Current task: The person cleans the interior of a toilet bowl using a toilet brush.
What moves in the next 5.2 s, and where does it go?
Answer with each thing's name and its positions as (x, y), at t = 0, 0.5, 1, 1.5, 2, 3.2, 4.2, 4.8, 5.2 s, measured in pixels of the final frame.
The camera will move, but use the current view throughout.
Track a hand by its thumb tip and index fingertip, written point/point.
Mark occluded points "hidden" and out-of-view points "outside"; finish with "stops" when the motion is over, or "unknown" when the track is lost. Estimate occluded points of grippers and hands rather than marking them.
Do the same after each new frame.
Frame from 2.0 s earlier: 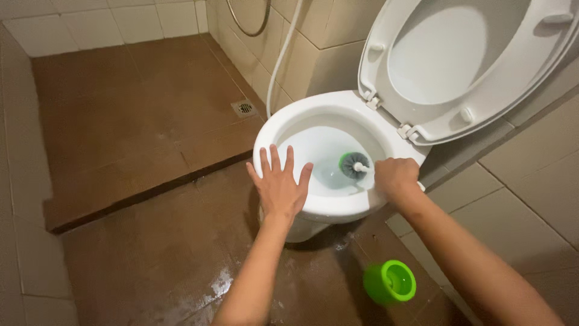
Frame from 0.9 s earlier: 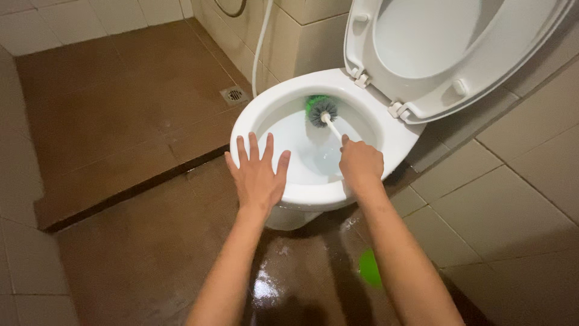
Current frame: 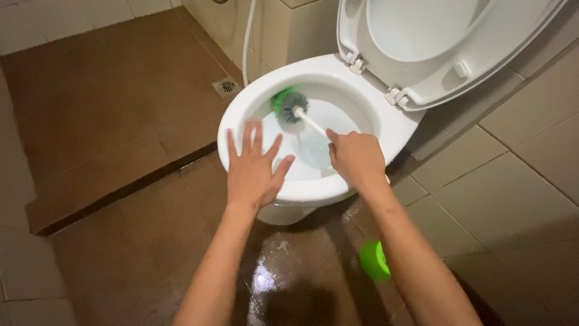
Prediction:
white toilet brush with green and gray bristles: (312, 123) (326, 118) (308, 125) (315, 124) (305, 132) (328, 117) (335, 119) (339, 118) (330, 123)
left hand: (291, 158)/(278, 136) (286, 153)/(278, 134) (293, 155)/(274, 132) (298, 150)/(270, 131) (300, 151)/(272, 129) (294, 144)/(270, 125) (277, 165)/(261, 128) (278, 164)/(264, 131) (278, 165)/(264, 133)
right hand: (332, 145)/(330, 133) (343, 142)/(338, 129) (327, 152)/(320, 135) (336, 144)/(325, 127) (331, 152)/(318, 139) (343, 134)/(337, 122) (353, 137)/(345, 126) (357, 141)/(347, 127) (349, 140)/(341, 131)

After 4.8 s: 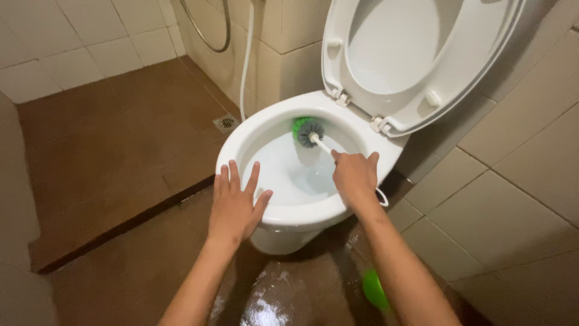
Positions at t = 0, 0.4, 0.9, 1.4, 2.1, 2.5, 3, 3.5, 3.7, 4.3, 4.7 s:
white toilet brush with green and gray bristles: (325, 148) (318, 152) (315, 156) (314, 155) (294, 170) (319, 149) (306, 190) (347, 144) (317, 136) (291, 161) (290, 168)
right hand: (343, 168)/(334, 155) (335, 167)/(328, 159) (332, 168)/(325, 158) (334, 169)/(326, 160) (316, 179)/(306, 172) (333, 162)/(330, 153) (330, 189)/(323, 186) (366, 144)/(366, 148) (327, 136)/(339, 141) (323, 167)/(306, 157) (322, 173)/(305, 165)

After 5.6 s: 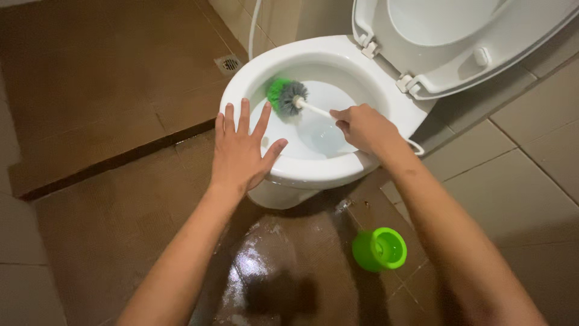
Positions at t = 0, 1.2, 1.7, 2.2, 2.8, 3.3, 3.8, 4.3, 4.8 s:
white toilet brush with green and gray bristles: (317, 110) (337, 97) (304, 122) (322, 140) (318, 102) (328, 114) (295, 115) (321, 102) (319, 98)
right hand: (342, 125)/(333, 114) (354, 114)/(350, 112) (332, 134)/(319, 124) (342, 137)/(355, 138) (350, 121)/(330, 105) (343, 128)/(335, 121) (320, 125)/(305, 114) (340, 122)/(331, 111) (335, 119)/(325, 105)

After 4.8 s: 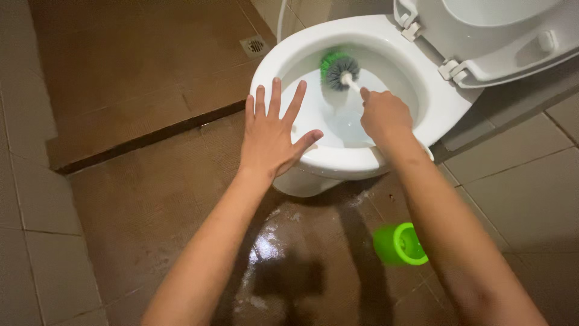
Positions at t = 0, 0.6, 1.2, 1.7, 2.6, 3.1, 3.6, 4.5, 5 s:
white toilet brush with green and gray bristles: (355, 86) (341, 98) (336, 104) (371, 85) (350, 90) (359, 90) (336, 115) (393, 140) (336, 90)
left hand: (322, 133)/(303, 84) (317, 121)/(300, 84) (324, 123)/(316, 87) (319, 118)/(313, 91) (321, 108)/(305, 83) (325, 108)/(313, 94) (316, 88)/(302, 62) (327, 98)/(299, 66) (323, 95)/(298, 64)
right hand: (370, 110)/(359, 94) (359, 118)/(349, 102) (354, 119)/(343, 104) (385, 105)/(378, 90) (370, 105)/(359, 90) (373, 108)/(369, 94) (357, 128)/(345, 116) (420, 146)/(402, 142) (357, 105)/(343, 92)

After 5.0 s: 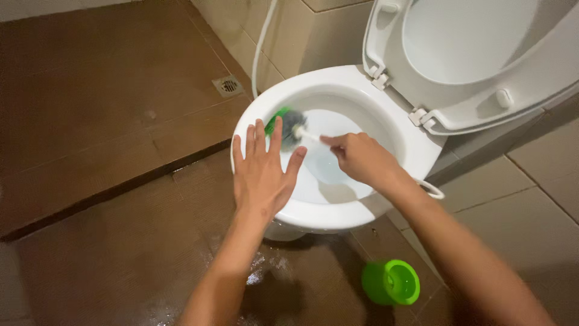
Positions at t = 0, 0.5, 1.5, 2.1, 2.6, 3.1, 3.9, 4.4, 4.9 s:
white toilet brush with green and gray bristles: (314, 138) (315, 158) (361, 124) (317, 152) (339, 133) (313, 162) (332, 139) (317, 154) (344, 131)
left hand: (303, 150)/(276, 118) (300, 147)/(276, 120) (305, 149)/(276, 125) (286, 145)/(267, 119) (297, 157)/(278, 137) (294, 150)/(275, 128) (295, 148)/(277, 129) (298, 151)/(279, 131) (299, 154)/(278, 133)
right hand: (336, 151)/(321, 139) (334, 167)/(317, 156) (371, 131)/(371, 127) (335, 173)/(325, 154) (351, 156)/(346, 132) (331, 180)/(318, 166) (349, 159)/(340, 142) (337, 170)/(323, 156) (357, 149)/(350, 133)

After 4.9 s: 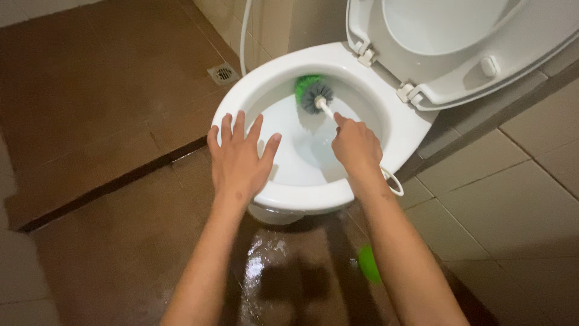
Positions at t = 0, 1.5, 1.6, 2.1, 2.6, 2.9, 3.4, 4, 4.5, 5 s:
white toilet brush with green and gray bristles: (329, 112) (332, 109) (318, 109) (300, 112) (294, 130) (342, 155) (362, 108) (354, 121) (338, 118) (330, 121)
right hand: (342, 131)/(336, 114) (351, 124)/(339, 106) (338, 121)/(325, 111) (320, 115)/(304, 109) (309, 133)/(298, 126) (368, 143)/(356, 149) (376, 115)/(378, 111) (375, 122)/(375, 126) (354, 115)/(356, 121) (351, 120)/(348, 118)

